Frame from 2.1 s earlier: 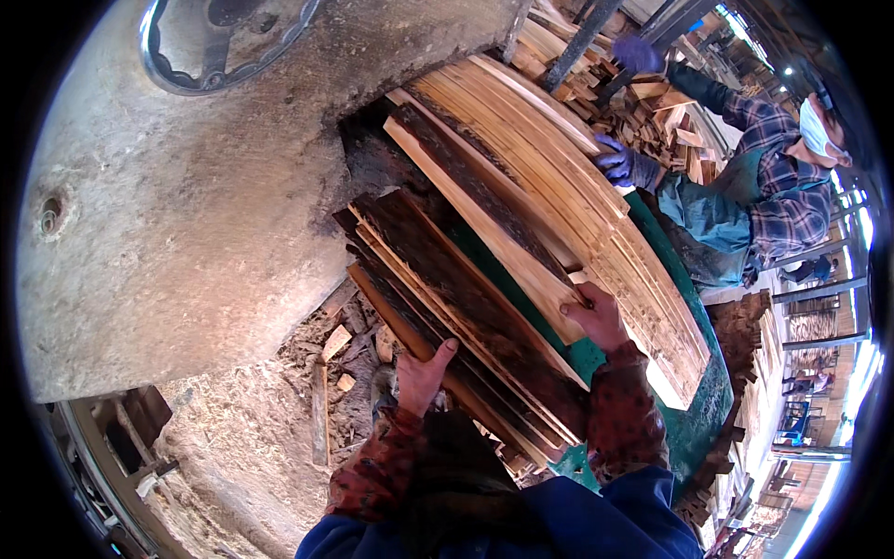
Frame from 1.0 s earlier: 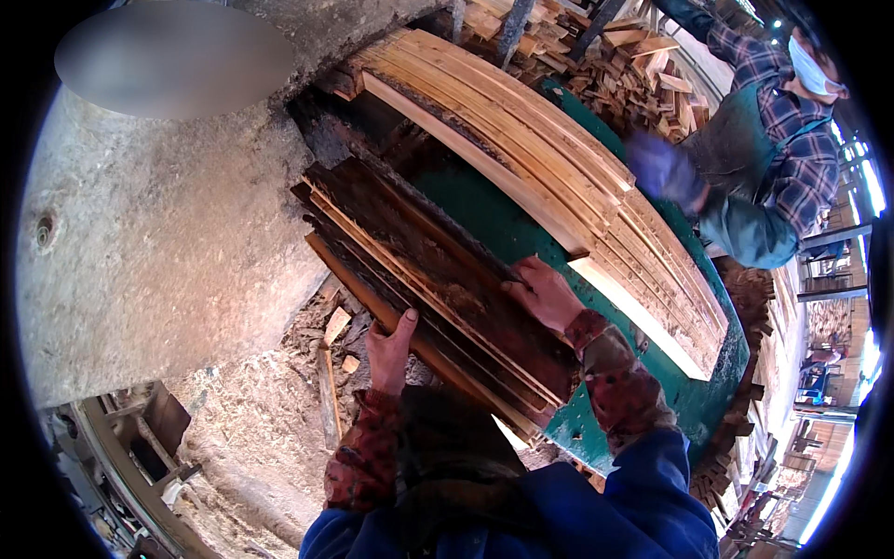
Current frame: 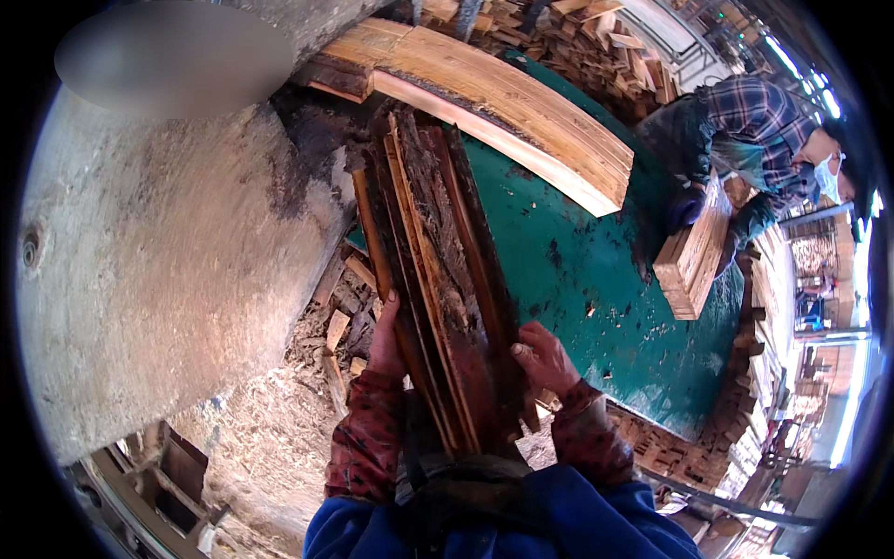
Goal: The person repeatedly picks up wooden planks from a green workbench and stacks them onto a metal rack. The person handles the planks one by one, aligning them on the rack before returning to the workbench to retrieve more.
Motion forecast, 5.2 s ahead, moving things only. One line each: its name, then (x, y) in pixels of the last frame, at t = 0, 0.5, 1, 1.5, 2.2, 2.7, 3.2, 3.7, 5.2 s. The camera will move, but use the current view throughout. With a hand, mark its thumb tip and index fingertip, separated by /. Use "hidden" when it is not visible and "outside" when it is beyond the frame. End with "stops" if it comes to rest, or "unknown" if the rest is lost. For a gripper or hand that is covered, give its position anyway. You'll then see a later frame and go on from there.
bundle of dark bark-edged planks: (437, 286) (431, 302) (452, 335) (557, 389) (628, 541) (643, 551) outside outside (653, 532)
left hand: (390, 294)/(417, 288) (372, 308)/(397, 311) (375, 328)/(410, 329) (435, 369)/(449, 351) (611, 527)/(601, 523) (641, 533)/(629, 535) (644, 554)/(634, 557) outside (656, 529)/(648, 525)
right hand: (512, 349)/(518, 338) (492, 330)/(474, 322) (475, 385)/(470, 360) (557, 511)/(569, 469) outside outside outside outside (642, 543)/(640, 539)

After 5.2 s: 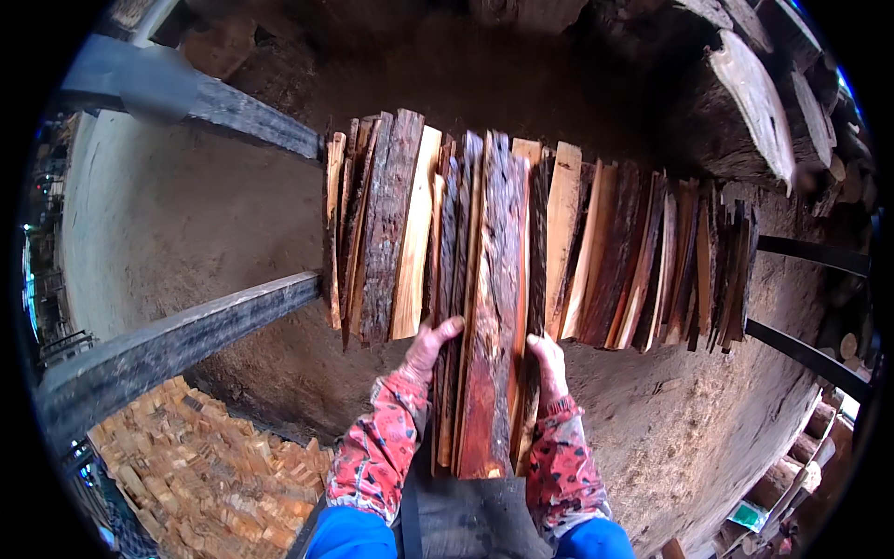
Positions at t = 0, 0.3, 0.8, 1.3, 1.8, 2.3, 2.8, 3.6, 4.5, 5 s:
bundle of dark bark-edged planks: (485, 305) (467, 236) (462, 235) (462, 235) (462, 235) (462, 235) hidden hidden hidden hidden
left hand: (459, 324)/(466, 315) (458, 273)/(414, 239) (449, 304)/(406, 275) (433, 440)/(406, 430) (502, 491)/(495, 493) (495, 513)/(497, 507) (468, 558)/(482, 552) (517, 555)/(527, 546) outside outside
right hand: (532, 340)/(521, 333) (484, 281)/(506, 263) (478, 318)/(498, 298) (541, 400)/(548, 382) (625, 366)/(629, 363) (537, 458)/(542, 450) (448, 504)/(452, 499) (382, 526)/(382, 523) outside/(409, 558) outside

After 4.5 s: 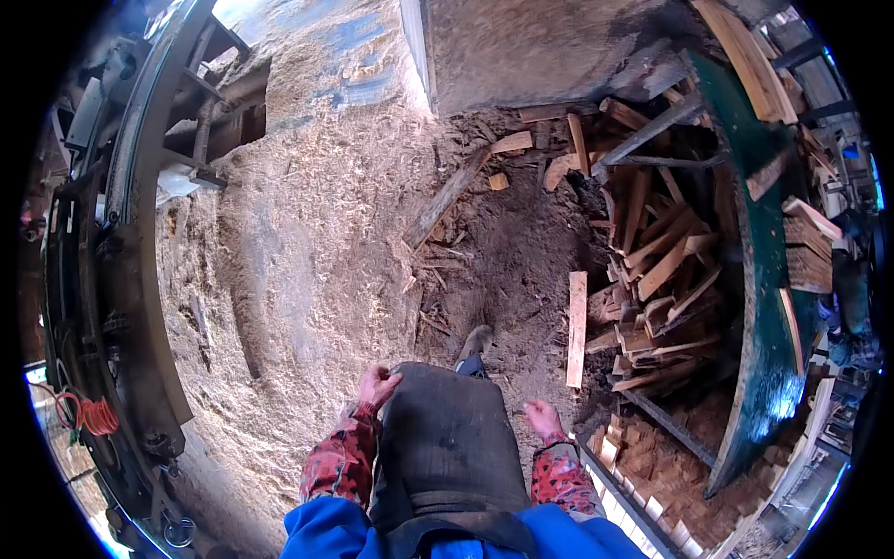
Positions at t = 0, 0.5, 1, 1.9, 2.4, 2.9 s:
long grey bark-covered plank: (447, 198) (447, 198) (452, 192) (448, 199) (418, 239) (446, 303)
left hand: (400, 374)/(388, 371) (416, 269)/(399, 261) (416, 249)/(401, 227) (418, 253)/(404, 227) (346, 289)/(351, 248) (340, 276)/(392, 245)
right hand: (525, 407)/(526, 403) (464, 356)/(468, 351) (450, 327)/(455, 320) (445, 329)/(450, 325) (449, 314)/(463, 303) (464, 381)/(486, 326)

